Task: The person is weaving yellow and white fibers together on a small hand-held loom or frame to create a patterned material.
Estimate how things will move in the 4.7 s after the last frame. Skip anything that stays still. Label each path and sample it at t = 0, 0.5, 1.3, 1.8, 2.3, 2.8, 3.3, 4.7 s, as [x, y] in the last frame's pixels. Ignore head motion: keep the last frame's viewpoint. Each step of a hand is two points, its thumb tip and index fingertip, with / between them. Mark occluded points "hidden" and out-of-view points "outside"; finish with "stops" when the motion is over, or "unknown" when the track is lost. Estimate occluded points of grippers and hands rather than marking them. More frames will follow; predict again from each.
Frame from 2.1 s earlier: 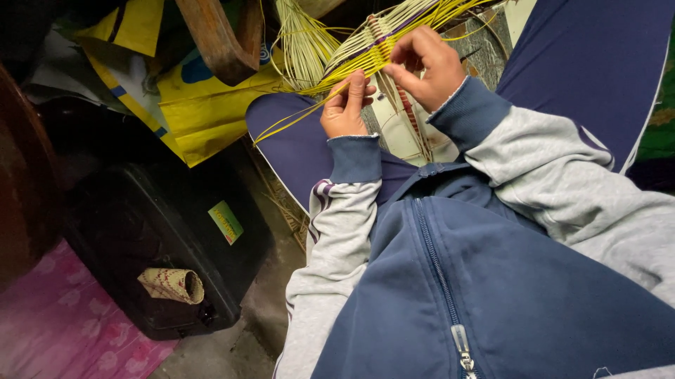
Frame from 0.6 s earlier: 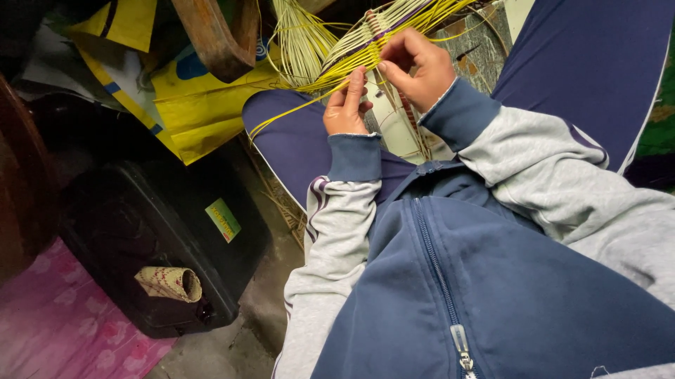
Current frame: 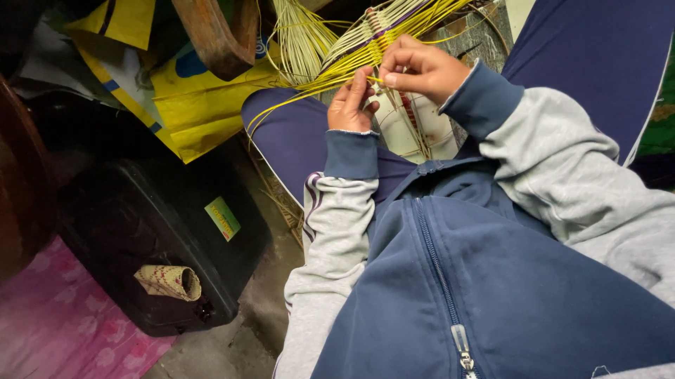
left hand: [355, 76]/[365, 72] [344, 74]/[354, 69] [357, 75]/[365, 70] [362, 74]/[366, 69] [375, 77]/[376, 71] [375, 80]/[372, 70] [374, 79]/[375, 76] [352, 78]/[348, 76]
right hand: [390, 78]/[388, 80] [387, 70]/[391, 57] [403, 68]/[396, 74] [404, 55]/[398, 69] [391, 73]/[391, 77] [394, 74]/[395, 69] [389, 80]/[387, 73] [395, 70]/[392, 70]

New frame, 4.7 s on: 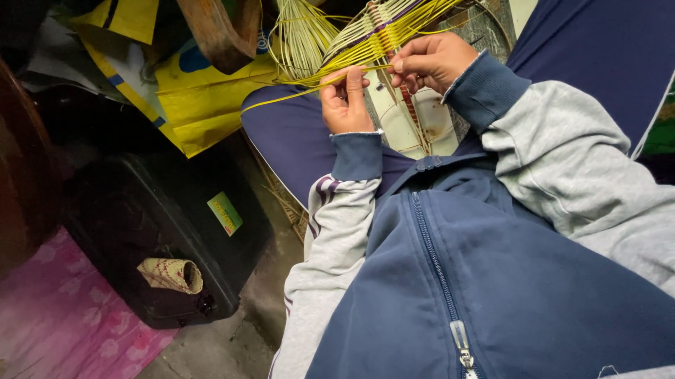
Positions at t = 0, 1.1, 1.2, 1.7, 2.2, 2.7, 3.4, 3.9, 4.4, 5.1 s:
yellow fiber strand: [361, 72] [373, 65] [374, 64] [375, 64] [378, 54] [375, 55] [375, 61] [380, 51] [384, 51] [377, 53]
left hand: [355, 73]/[351, 71] [374, 72]/[371, 65] [374, 71]/[373, 65] [366, 72]/[365, 70] [342, 74]/[344, 74] [341, 70]/[340, 70] [357, 69]/[357, 72] [334, 72]/[337, 79] [353, 72]/[350, 71] [327, 75]/[329, 80]
right hand: [399, 65]/[396, 65] [384, 67]/[384, 64] [384, 66]/[385, 64] [400, 58]/[402, 54] unknown

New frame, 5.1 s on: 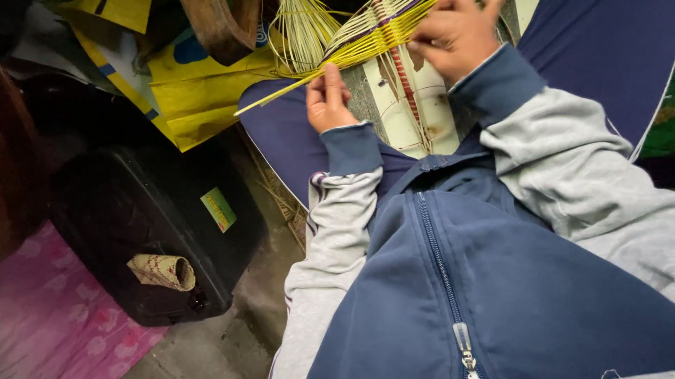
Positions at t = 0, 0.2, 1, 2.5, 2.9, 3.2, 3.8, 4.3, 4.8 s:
yellow fiber strand: [380, 48] [389, 42] [454, 27] [424, 54] [423, 54] [421, 54] [417, 56] stops
left hand: [327, 70]/[330, 76] [307, 75]/[309, 78] [358, 69]/[366, 65] [394, 80]/[400, 69] [396, 66]/[399, 64] [395, 66]/[396, 67] [386, 69]/[393, 67] [380, 76]/[388, 73] [382, 77]/[387, 71]
right hand: [414, 39]/[416, 36] [461, 8]/[460, 1] [456, 24]/[459, 19] [427, 50]/[431, 49] [424, 50]/[430, 49] [421, 53]/[427, 49] stops

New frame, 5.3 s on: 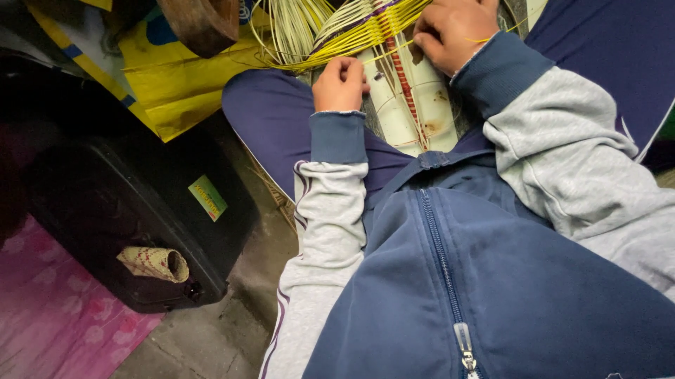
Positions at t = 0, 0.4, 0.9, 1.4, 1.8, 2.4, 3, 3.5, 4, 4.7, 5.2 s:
yellow fiber strand: [407, 44] [406, 45] [400, 46] [399, 44] [398, 43] [395, 44] [387, 42] [383, 38] stops
left hand: [360, 64]/[359, 71] [348, 71]/[347, 75] [377, 58]/[373, 52] [358, 54]/[362, 58] [355, 58]/[361, 56] [364, 53]/[367, 57] [326, 62]/[327, 60] [322, 57]/[328, 54] [348, 49]/[349, 50] [326, 60]/[328, 61] [344, 52]/[349, 55]
right hand: [421, 36]/[424, 35] [421, 36]/[427, 37] [414, 39]/[419, 36] [419, 35]/[424, 32] [419, 33]/[424, 30] [415, 35]/[419, 31] [415, 28]/[420, 24] [412, 29]/[415, 23] stops

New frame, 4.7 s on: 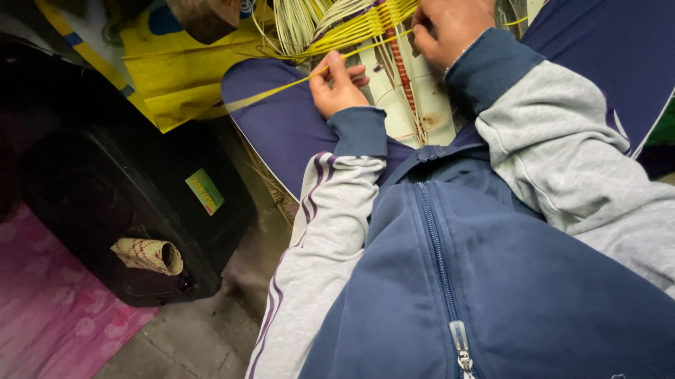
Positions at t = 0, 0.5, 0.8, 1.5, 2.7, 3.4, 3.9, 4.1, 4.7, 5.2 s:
left hand: [332, 55]/[334, 57] [349, 48]/[354, 52] [337, 53]/[343, 55] [341, 52]/[349, 52] [350, 47]/[356, 51] [367, 45]/[369, 51] [371, 45]/[371, 44] [356, 50]/[356, 50] [361, 46]/[365, 50] [355, 46]/[372, 52]
right hand: [420, 27]/[421, 22] [416, 27]/[417, 22] [417, 27]/[419, 23] [416, 26]/[419, 22] [418, 27]/[422, 24] [418, 29]/[418, 23] [413, 30]/[417, 25] [417, 28]/[418, 24] [416, 28]/[419, 24] [421, 24]/outside

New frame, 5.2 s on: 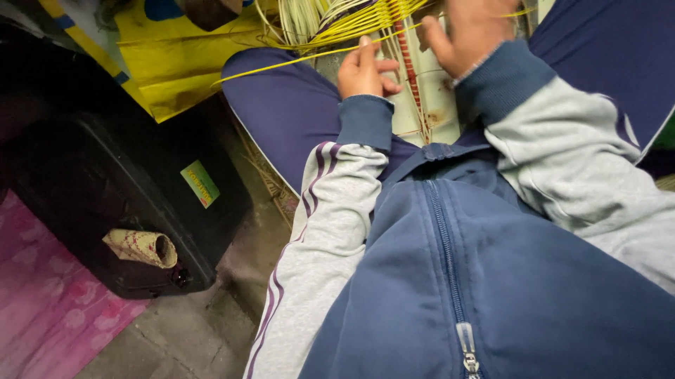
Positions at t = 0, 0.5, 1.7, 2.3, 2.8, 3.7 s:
left hand: [360, 41]/[376, 48] [374, 55]/[386, 42] [382, 52]/[393, 42] [391, 44]/[394, 42] [391, 29]/[393, 45] [377, 29]/[388, 40]
right hand: [430, 21]/outside [430, 45]/[408, 37] [439, 33]/[413, 28] [429, 36]/[411, 31] [421, 39]/[412, 30] [405, 25]/[410, 38]

